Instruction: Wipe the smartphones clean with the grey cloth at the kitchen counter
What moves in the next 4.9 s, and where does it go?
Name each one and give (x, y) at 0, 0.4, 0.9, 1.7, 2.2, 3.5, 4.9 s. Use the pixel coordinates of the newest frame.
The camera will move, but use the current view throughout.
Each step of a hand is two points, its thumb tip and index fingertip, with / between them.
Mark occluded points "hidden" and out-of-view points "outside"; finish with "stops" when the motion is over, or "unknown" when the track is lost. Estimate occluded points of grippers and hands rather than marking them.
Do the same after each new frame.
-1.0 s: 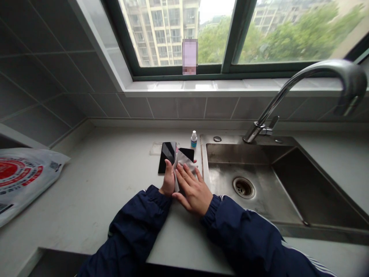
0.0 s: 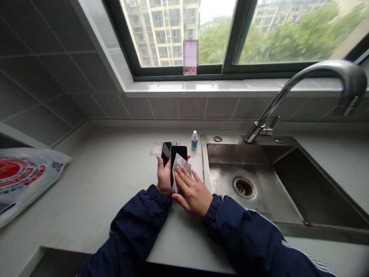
black smartphone with rounded corners: (179, 166) (176, 164) (174, 163) (188, 170) (188, 180) (172, 164) (172, 164)
grey cloth: (181, 172) (181, 174) (180, 176) (188, 165) (192, 166) (179, 176) (178, 176)
left hand: (158, 156)/(182, 152) (157, 155)/(180, 151) (157, 154)/(179, 150) (172, 158)/(190, 154) (179, 163)/(191, 158) (156, 154)/(176, 149) (155, 154)/(176, 150)
right hand: (174, 196)/(174, 174) (174, 196)/(173, 176) (177, 193)/(174, 177) (178, 189)/(180, 166) (182, 181)/(187, 159) (173, 198)/(172, 179) (175, 195)/(171, 181)

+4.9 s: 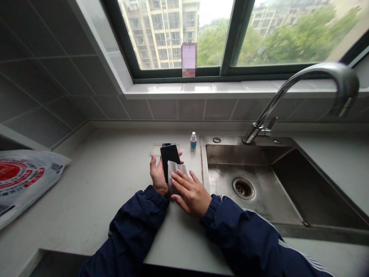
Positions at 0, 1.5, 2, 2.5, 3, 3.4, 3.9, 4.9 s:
black smartphone with rounded corners: (171, 165) (183, 169) (181, 168) (187, 177) (183, 169) (187, 181) (188, 184) (175, 169)
grey cloth: (177, 177) (183, 171) (181, 174) (189, 167) (183, 171) (191, 167) (191, 166) (179, 182)
left hand: (154, 155)/(175, 151) (166, 157)/(187, 155) (165, 156)/(184, 153) (175, 162)/(189, 158) (167, 158)/(187, 154) (178, 166)/(188, 158) (179, 168)/(191, 160) (156, 157)/(176, 152)
right hand: (175, 196)/(170, 181) (172, 197)/(173, 173) (172, 199)/(172, 175) (178, 188)/(180, 165) (174, 195)/(174, 172) (182, 183)/(186, 161) (184, 179)/(189, 158) (174, 196)/(168, 188)

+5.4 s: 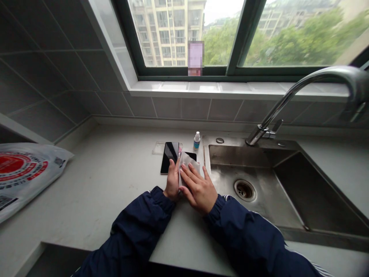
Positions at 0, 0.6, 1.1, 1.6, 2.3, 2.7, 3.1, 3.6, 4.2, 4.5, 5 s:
black smartphone with rounded corners: (187, 171) (190, 180) (189, 173) (189, 172) (175, 165) (181, 167) (191, 178) (191, 174) (177, 166) (178, 166) (189, 171)
grey cloth: (189, 168) (192, 166) (189, 166) (190, 166) (179, 177) (182, 172) (193, 164) (190, 166) (179, 177) (180, 176) (189, 166)
left hand: (172, 158)/(188, 154) (177, 163)/(191, 157) (170, 160)/(186, 155) (171, 160)/(187, 155) (155, 154)/(176, 147) (162, 154)/(182, 149) (176, 161)/(193, 156) (173, 160)/(189, 155) (157, 155)/(179, 149) (157, 154)/(179, 149) (176, 160)/(190, 156)
right hand: (181, 187)/(179, 170) (184, 182)/(185, 163) (182, 185)/(182, 166) (181, 186)/(182, 166) (173, 201)/(172, 179) (175, 197)/(176, 174) (184, 183)/(188, 162) (180, 188)/(183, 166) (176, 197)/(171, 182) (176, 197)/(172, 181) (181, 188)/(180, 168)

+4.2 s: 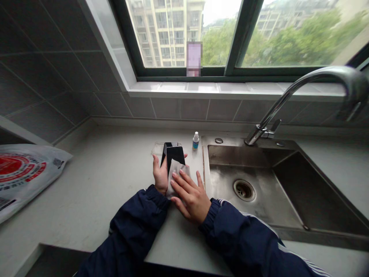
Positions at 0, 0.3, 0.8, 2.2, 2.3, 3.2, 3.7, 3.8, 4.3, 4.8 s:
black smartphone with rounded corners: (176, 166) (177, 166) (188, 171) (188, 179) (188, 179) (189, 177) (190, 173) (189, 171) (189, 180) (182, 168)
grey cloth: (178, 177) (179, 176) (188, 166) (192, 166) (192, 166) (192, 164) (190, 170) (189, 174) (194, 164) (185, 171)
left hand: (156, 155)/(178, 149) (156, 155)/(178, 149) (174, 160)/(189, 156) (177, 158)/(193, 155) (177, 157)/(193, 155) (181, 157)/(193, 155) (178, 157)/(194, 156) (175, 156)/(194, 156) (177, 158)/(192, 155) (167, 155)/(183, 150)
right hand: (175, 197)/(170, 182) (175, 197)/(171, 181) (180, 188)/(179, 168) (185, 180)/(185, 163) unknown

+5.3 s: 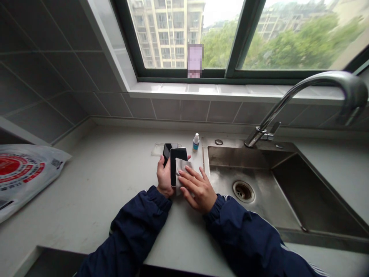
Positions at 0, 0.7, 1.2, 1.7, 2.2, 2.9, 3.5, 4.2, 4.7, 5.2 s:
left hand: (163, 156)/(182, 151) (162, 155)/(179, 150) (163, 155)/(180, 151) (163, 156)/(178, 150) (164, 156)/(180, 151) (168, 156)/(183, 152) stops
right hand: (183, 188)/(178, 179) (185, 188)/(179, 184) (183, 189)/(178, 181) (182, 193)/(177, 189) (183, 191)/(175, 185) (183, 187)/(175, 181) stops

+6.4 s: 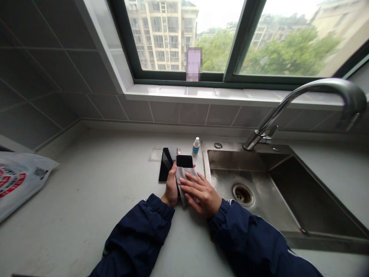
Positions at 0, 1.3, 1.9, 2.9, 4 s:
grey cloth: (186, 182) (184, 164) (185, 181) (189, 180) (186, 193)
left hand: (177, 165)/(185, 157) (172, 162)/(183, 156) (171, 162)/(189, 161) (174, 163)/(191, 161) (166, 161)/(185, 160)
right hand: (188, 195)/(180, 188) (179, 175)/(178, 158) (181, 207)/(175, 185) (185, 196)/(178, 182) (183, 228)/(173, 199)

